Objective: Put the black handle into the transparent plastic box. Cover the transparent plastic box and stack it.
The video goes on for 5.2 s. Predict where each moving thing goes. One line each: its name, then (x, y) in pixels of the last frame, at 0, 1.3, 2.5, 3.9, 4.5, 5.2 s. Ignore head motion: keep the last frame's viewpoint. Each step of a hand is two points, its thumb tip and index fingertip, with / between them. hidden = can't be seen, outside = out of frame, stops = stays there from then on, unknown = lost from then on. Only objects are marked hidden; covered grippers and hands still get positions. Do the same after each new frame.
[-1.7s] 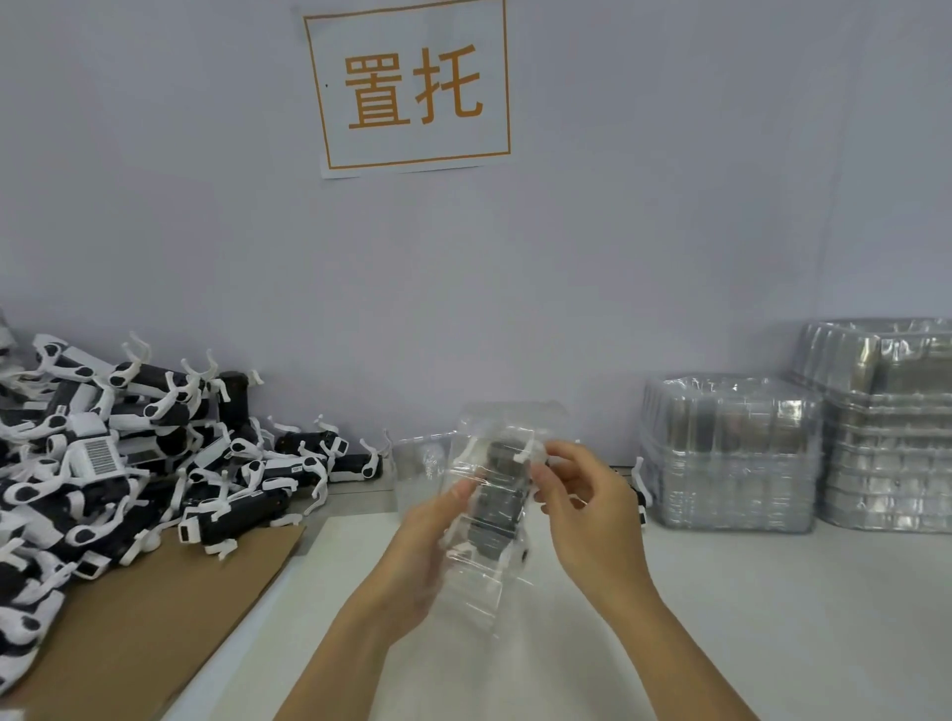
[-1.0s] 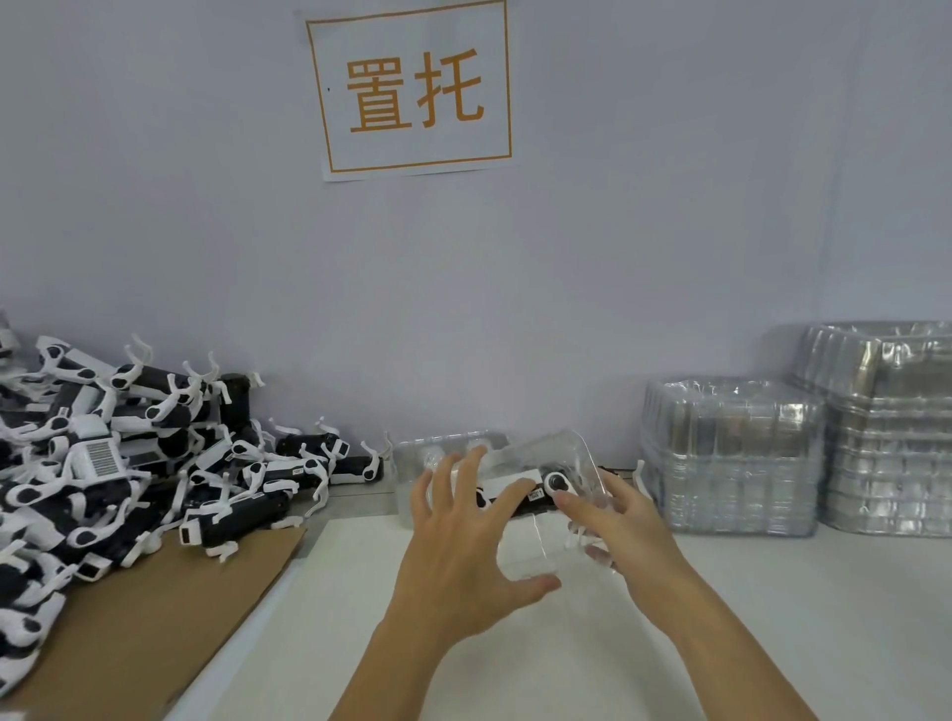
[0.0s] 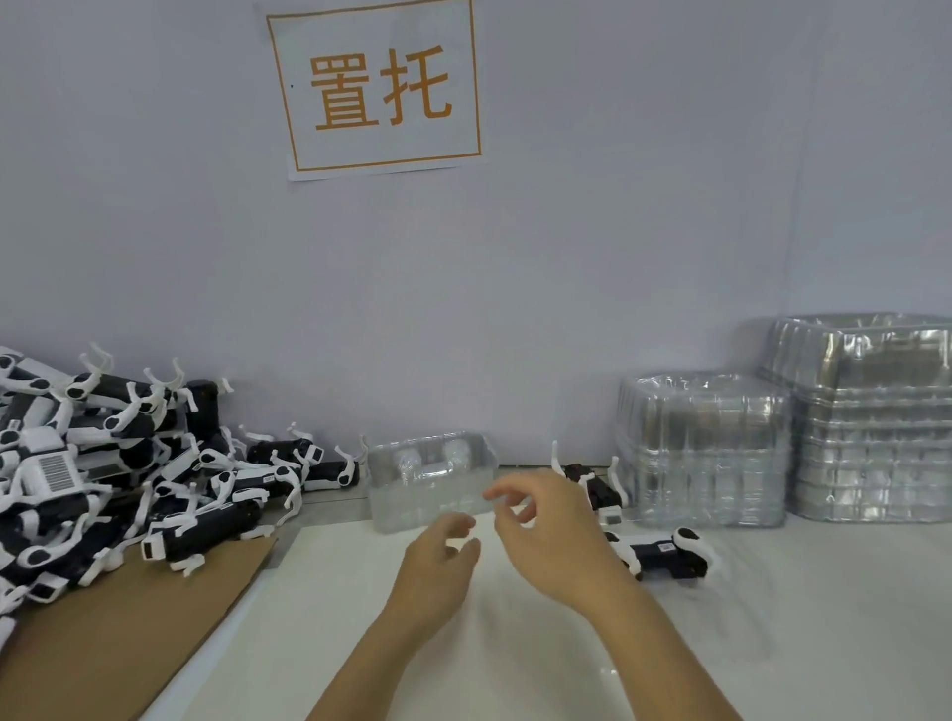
small stack of clear plastic trays: (431, 479) (547, 476) (541, 488) (458, 490) stops
clear plastic tray: hidden hidden (360, 444) (502, 489) (495, 597) (498, 597)
black and white robot dog toy: (205, 531) (205, 531) (205, 531) (205, 531) (227, 520) (248, 502)
left hand: (474, 539)/(479, 524) (522, 491)/(522, 508) (296, 485)/(312, 478) (433, 531)/(438, 530) (206, 540)/(211, 542) (196, 509)/(217, 496)
right hand: (495, 508)/(477, 499) (536, 481)/(537, 479) (539, 478)/(547, 483) (588, 533)/(580, 492) (560, 551)/(574, 510) (557, 555)/(562, 527)

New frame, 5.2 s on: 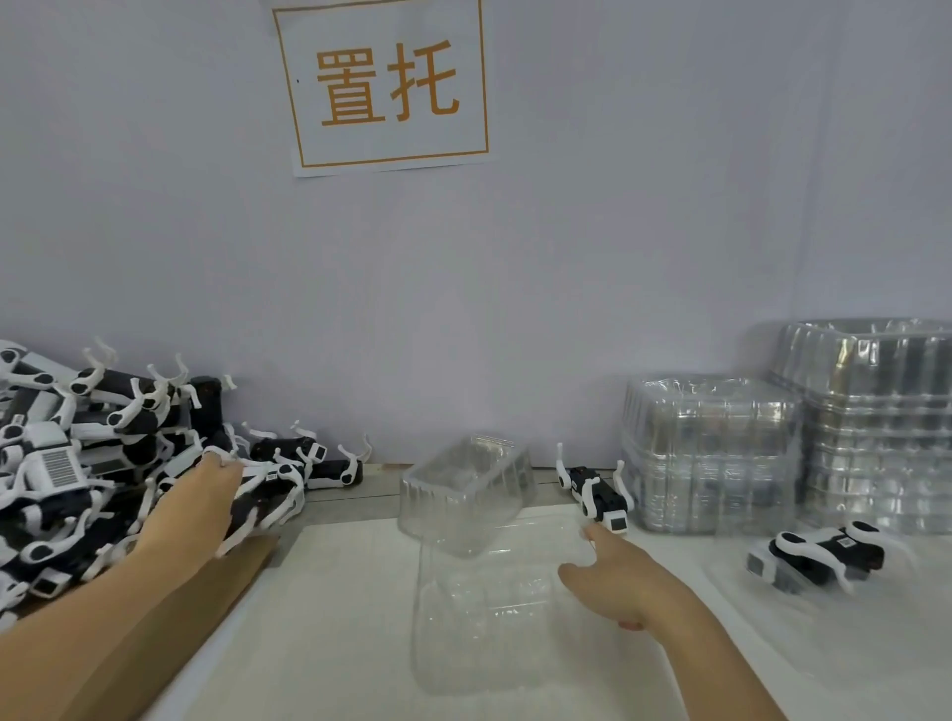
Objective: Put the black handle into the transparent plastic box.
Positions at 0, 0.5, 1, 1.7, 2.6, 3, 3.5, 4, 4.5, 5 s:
clear plastic tray: (503, 607) (499, 632) (499, 632) (499, 632) (499, 632) (499, 632) (515, 625) (590, 616) (557, 600) (531, 608)
black and white robot dog toy: (250, 501) (387, 407) (532, 464) (540, 468) (508, 459) (588, 443) (593, 447) (630, 441) (603, 462) (554, 483)
left hand: (198, 507)/(219, 494) (333, 366)/(344, 356) (467, 464)/(461, 461) (547, 485)/(543, 443) (454, 417)/(490, 460) (430, 462)/(437, 477) (448, 587)/(447, 509) (565, 535)/(565, 534) (541, 530)/(519, 550) (462, 567)/(470, 515)
right hand: (562, 561)/(567, 532) (556, 543)/(566, 504) (546, 454)/(517, 464) (559, 452)/(525, 462) (521, 485)/(550, 426) (564, 457)/(579, 460) (570, 465)/(588, 488) (604, 453)/(624, 453) (590, 483)/(605, 460) (560, 508)/(558, 467)

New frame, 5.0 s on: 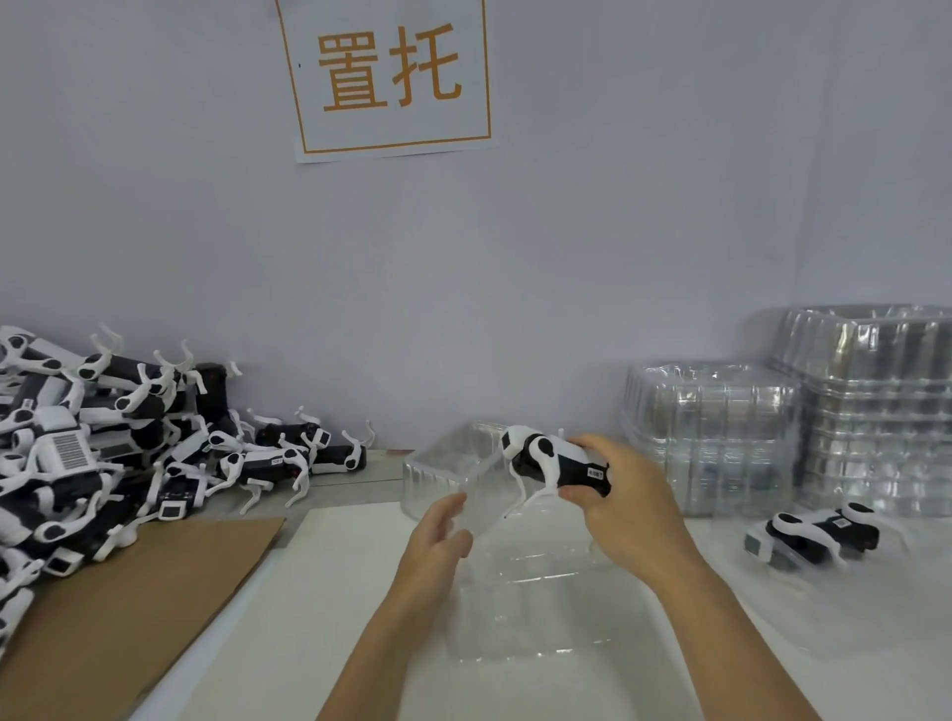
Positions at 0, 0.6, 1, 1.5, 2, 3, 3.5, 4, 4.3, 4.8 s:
clear plastic tray: (533, 583) (509, 603) (513, 606) (514, 605) (517, 604) (508, 599) (504, 596) (510, 566) (508, 449) (493, 432)
black and white robot dog toy: (555, 462) (514, 539) (513, 552) (515, 556) (523, 555) (496, 557) (513, 545) (518, 519) (497, 438) (488, 446)
left hand: (465, 547)/(472, 497) (477, 517)/(477, 508) (466, 537)/(469, 517) (484, 518)/(468, 510) (484, 517)/(460, 504) (460, 512)/(456, 499) (538, 556)/(525, 509) (540, 549)/(515, 496) (497, 439)/(490, 415) (483, 407)/(490, 425)
right hand: (560, 489)/(559, 449) (523, 556)/(513, 521) (530, 552)/(511, 507) (537, 552)/(511, 510) (549, 527)/(557, 518) (469, 535)/(469, 523) (543, 492)/(514, 475) (639, 475)/(619, 449) (574, 476)/(564, 459) (517, 480)/(514, 472)

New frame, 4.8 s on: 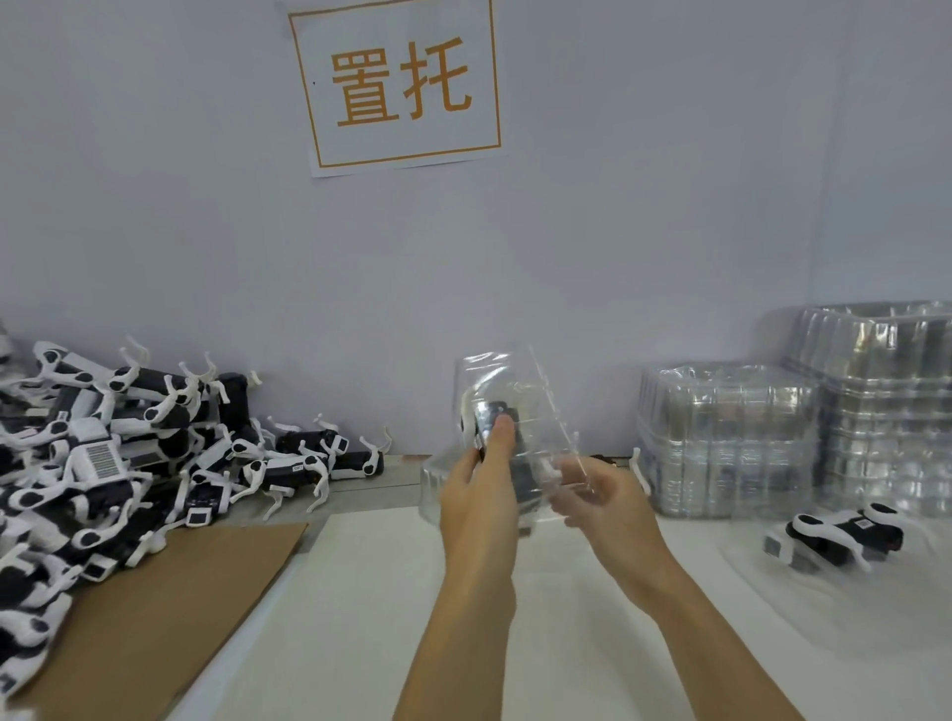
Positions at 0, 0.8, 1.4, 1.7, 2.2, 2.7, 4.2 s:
clear plastic tray: (513, 439) (437, 491) (480, 500) (486, 549) (540, 601) (540, 610) (833, 576)
black and white robot dog toy: (506, 450) (466, 481) (498, 495) (487, 505) (534, 556) (511, 570) (834, 536)
left hand: (501, 413)/(507, 430) (433, 465)/(496, 484) (470, 491)/(499, 487) (531, 535)/(492, 475) (499, 532)/(463, 493) (469, 532)/(474, 507) (443, 566)/(468, 555)
right hand: (535, 484)/(532, 476) (509, 516)/(502, 491) (546, 461)/(530, 427) (602, 441)/(567, 453) (599, 534)/(612, 542) (513, 546)/(507, 545) (648, 538)/(605, 519)

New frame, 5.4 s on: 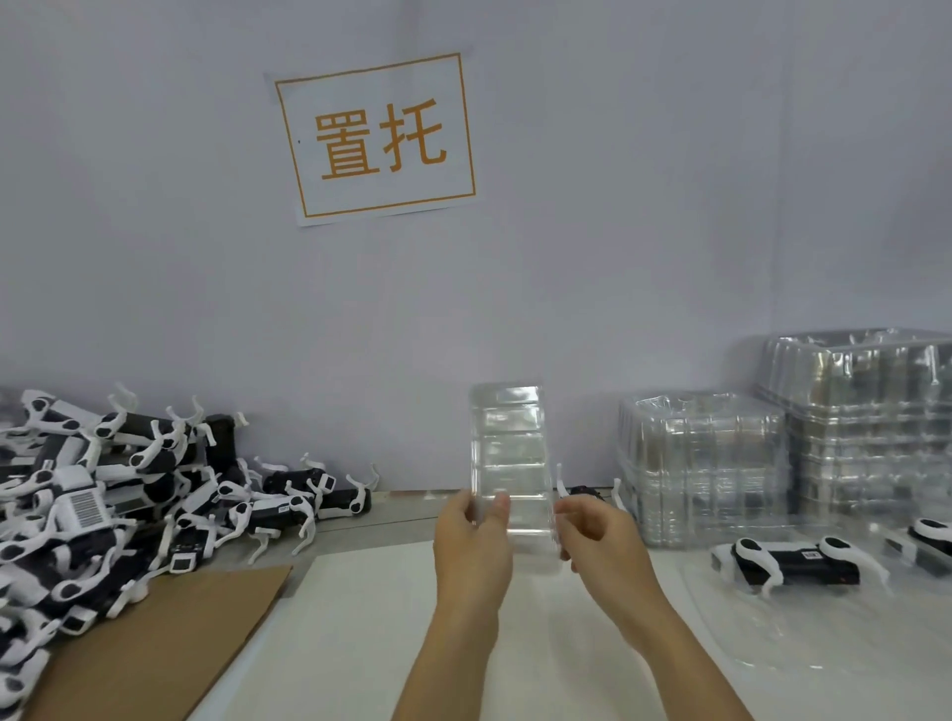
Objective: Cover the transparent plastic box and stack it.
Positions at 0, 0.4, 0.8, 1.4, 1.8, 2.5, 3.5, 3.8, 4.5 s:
small stack of clear plastic trays: (512, 464) (495, 508) (481, 497) (483, 497) (485, 496) (379, 569) (461, 503) stops
clear plastic tray: hidden hidden hidden hidden hidden (562, 521) (531, 528) hidden hidden
left hand: (496, 492)/(498, 516) (478, 535)/(480, 512) (497, 539)/(469, 469) (515, 550)/(468, 474) (516, 546)/(473, 478) (375, 555)/(356, 598) (249, 519)/(237, 467) unknown
right hand: (556, 523)/(542, 513) (516, 524)/(504, 530) (503, 536)/(495, 541) (507, 538)/(495, 541) (512, 534)/(499, 541) (607, 492)/(590, 506) (566, 514)/(554, 518) unknown

